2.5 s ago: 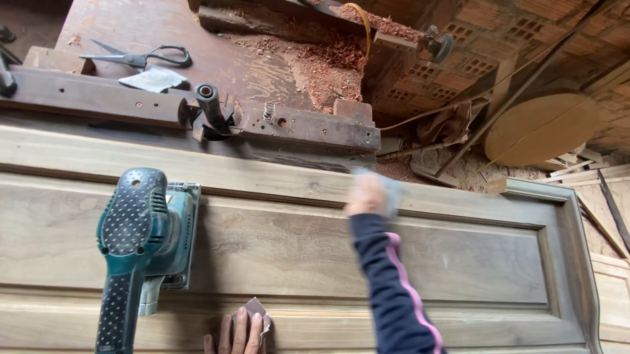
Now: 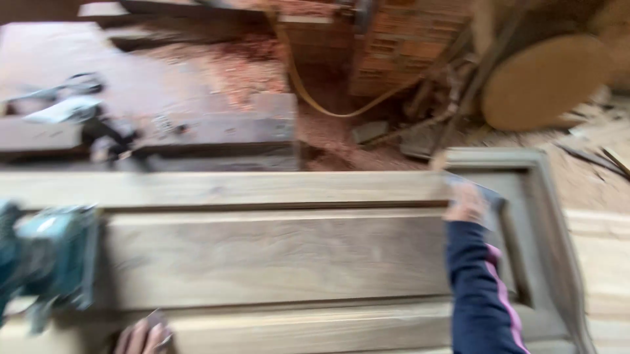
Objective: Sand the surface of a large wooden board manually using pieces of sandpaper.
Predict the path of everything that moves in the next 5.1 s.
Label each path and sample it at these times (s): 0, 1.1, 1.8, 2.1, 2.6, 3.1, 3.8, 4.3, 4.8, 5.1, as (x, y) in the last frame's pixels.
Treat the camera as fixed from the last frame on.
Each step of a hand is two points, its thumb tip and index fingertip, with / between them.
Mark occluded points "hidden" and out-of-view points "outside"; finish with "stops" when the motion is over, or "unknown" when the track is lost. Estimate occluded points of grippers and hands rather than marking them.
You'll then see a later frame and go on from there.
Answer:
grey-blue folded sandpaper: (475, 197) (183, 184) (231, 180) (290, 202) (259, 199) (290, 195) (242, 205) (360, 248) (369, 272) (169, 270)
small reddish-brown sandpaper piece: hidden (155, 328) (155, 329) (156, 329) (157, 326) (157, 327) (147, 329) (141, 333) (139, 334) (137, 338)
right hand: (449, 203)/(451, 183) (179, 194)/(173, 175) (220, 193)/(213, 179) (257, 198)/(256, 187) (231, 201)/(229, 192) (260, 193)/(261, 186) (230, 217)/(230, 203) (323, 242)/(326, 239) (343, 261)/(346, 256) (186, 276)/(181, 253)

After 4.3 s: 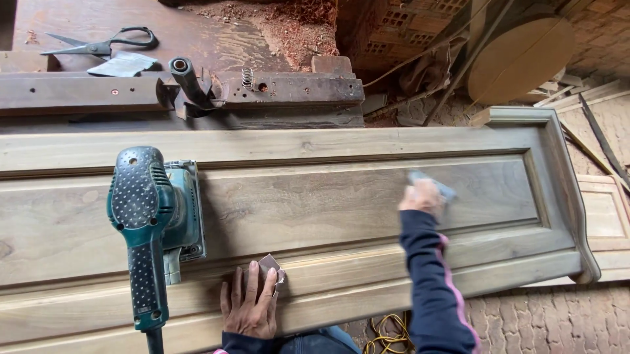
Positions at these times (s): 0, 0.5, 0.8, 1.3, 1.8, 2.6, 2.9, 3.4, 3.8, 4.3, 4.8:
grey-blue folded sandpaper: (433, 190) (439, 210) (279, 217) (349, 200) (379, 183) (405, 190) (275, 225) (313, 236) (347, 236) (342, 247) (297, 229)
right hand: (396, 189)/(398, 186) (413, 204)/(415, 199) (293, 222)/(289, 201) (336, 208)/(339, 191) (353, 197)/(356, 182) (382, 192)/(389, 179) (275, 239)/(262, 217) (311, 246)/(305, 230) (333, 247)/(335, 229) (340, 250)/(339, 232) (315, 233)/(311, 219)

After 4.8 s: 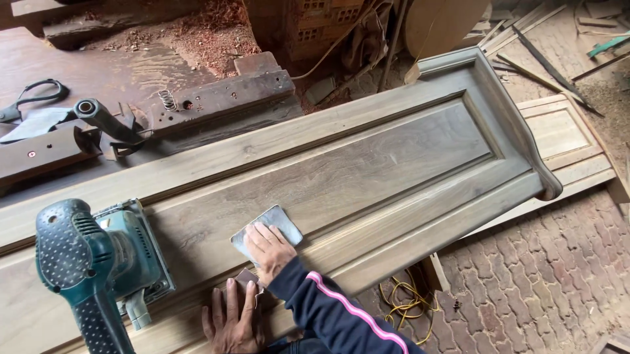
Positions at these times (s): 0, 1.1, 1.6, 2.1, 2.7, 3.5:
grey-blue folded sandpaper: (267, 232) (396, 156) (440, 130) (481, 154) (420, 175) (415, 220)
small reddish-brown sandpaper piece: (246, 284) hidden hidden (255, 280) (280, 272) hidden
right hand: (286, 230)/(278, 218) (378, 172)/(382, 150) (422, 131)/(423, 120) (453, 159)/(457, 149) (401, 184)/(404, 167) (411, 232)/(407, 216)

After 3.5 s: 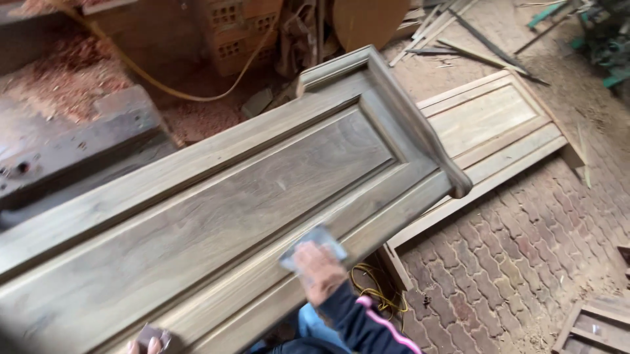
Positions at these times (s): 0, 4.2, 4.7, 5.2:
grey-blue folded sandpaper: (313, 250) (430, 189) (330, 271) (300, 302)
right hand: (310, 265)/(303, 248) (421, 197)/(430, 185) (367, 244)/(379, 231) (302, 309)/(304, 283)

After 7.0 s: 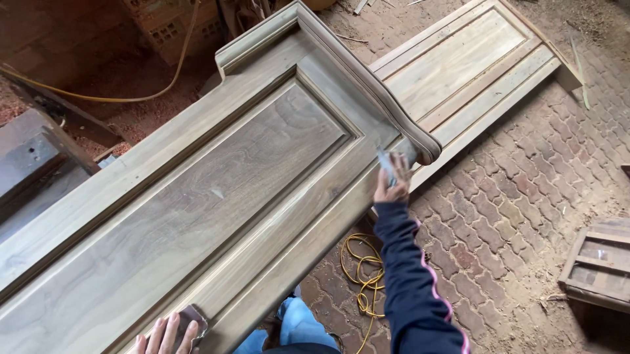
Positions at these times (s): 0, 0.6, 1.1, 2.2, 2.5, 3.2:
grey-blue folded sandpaper: (393, 165) (410, 165) (300, 252) (247, 329) outside (276, 296)
small reddish-brown sandpaper piece: (191, 322) (190, 319) (186, 338) outside stops
left hand: (196, 344)/(192, 321) (196, 340)/(193, 320) outside/(185, 342) outside stops
right hand: (384, 172)/(389, 163) (394, 173)/(410, 161) (291, 267)/(289, 249) (239, 341)/(235, 325) outside (263, 302)/(265, 287)

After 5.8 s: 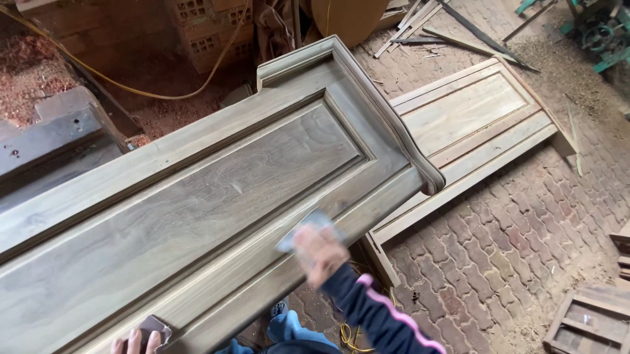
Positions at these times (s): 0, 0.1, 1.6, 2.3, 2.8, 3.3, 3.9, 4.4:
grey-blue folded sandpaper: (309, 233) (371, 196) outside (161, 322) (182, 297) (198, 292) (181, 328) outside
small reddish-brown sandpaper piece: hidden (161, 325) outside outside outside outside outside outside
right hand: (309, 245)/(300, 236) (358, 201)/(360, 189) outside (163, 341)/(144, 333) (176, 317)/(166, 298) (181, 307)/(184, 285) (164, 352)/(175, 343) outside

